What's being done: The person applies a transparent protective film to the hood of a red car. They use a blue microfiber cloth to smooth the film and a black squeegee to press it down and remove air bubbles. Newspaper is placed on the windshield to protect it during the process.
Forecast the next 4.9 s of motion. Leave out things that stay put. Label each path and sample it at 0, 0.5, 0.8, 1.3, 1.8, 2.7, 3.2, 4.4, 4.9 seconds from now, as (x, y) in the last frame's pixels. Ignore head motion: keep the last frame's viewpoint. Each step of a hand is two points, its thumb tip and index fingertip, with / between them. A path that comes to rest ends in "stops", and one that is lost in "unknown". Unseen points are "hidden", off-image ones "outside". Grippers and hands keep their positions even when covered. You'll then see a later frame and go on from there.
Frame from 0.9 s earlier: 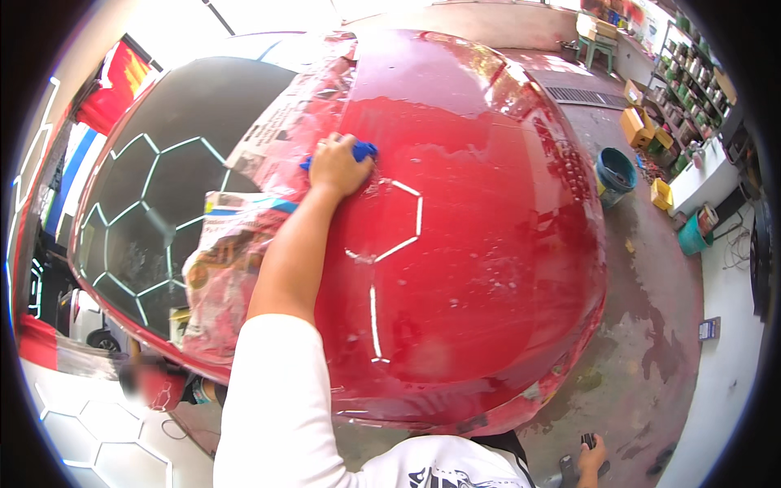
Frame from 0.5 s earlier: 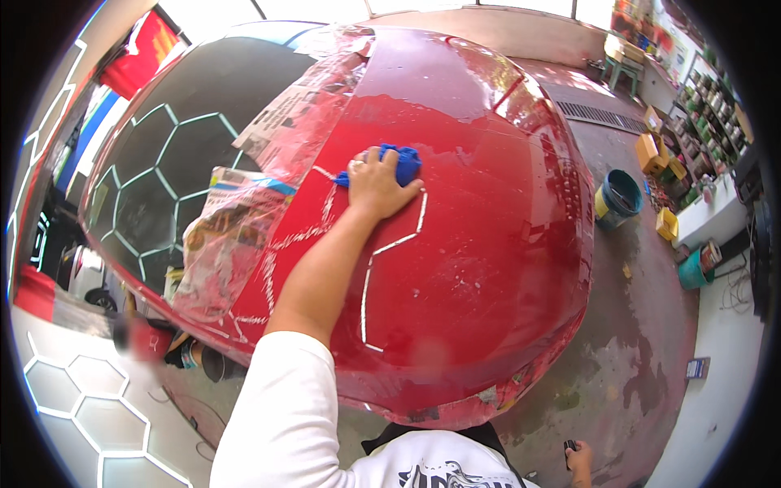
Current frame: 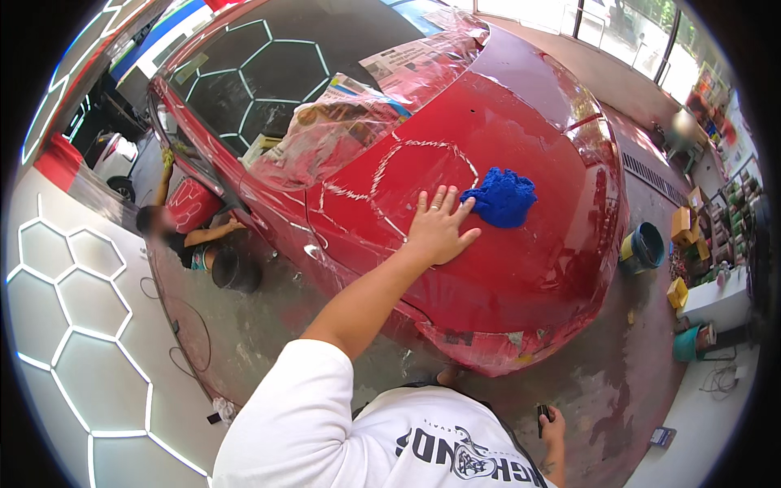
small black handheld tool: (543, 418) (543, 432) (543, 440) (561, 428) (578, 416) (585, 398) (585, 413) hidden hidden
left hand: (476, 235)/(467, 195) (383, 221)/(346, 192) (400, 227)/(359, 197) (393, 229)/(353, 201) (382, 229)/(341, 207) (533, 303)/(532, 272) (459, 285)/(431, 260) (419, 251)/(369, 241) (368, 224)/(328, 201)
right hand: (540, 418)/(549, 408) (533, 453)/(541, 447) (536, 439)/(548, 434) (523, 445)/(532, 445) (571, 418)/(582, 410) (581, 397)/(587, 389) (579, 418)/(582, 413) (567, 432)/(575, 427) (553, 443)/(562, 439)

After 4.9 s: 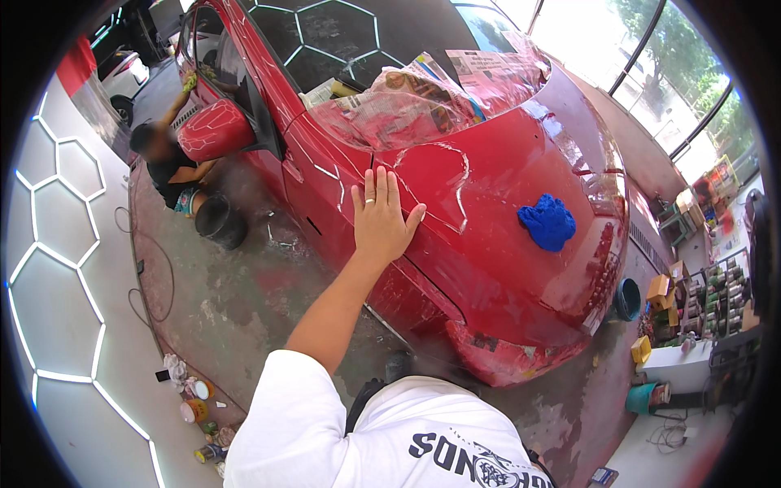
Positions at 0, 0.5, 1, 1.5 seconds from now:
blue microfiber cloth: (548, 223) (548, 223) (548, 223) (510, 222)
left hand: (423, 209)/(386, 173) (465, 227)/(432, 173) (584, 284)/(594, 244) (506, 247)/(509, 210)
right hand: (521, 459)/(529, 456) (511, 472)/(520, 469) outside outside

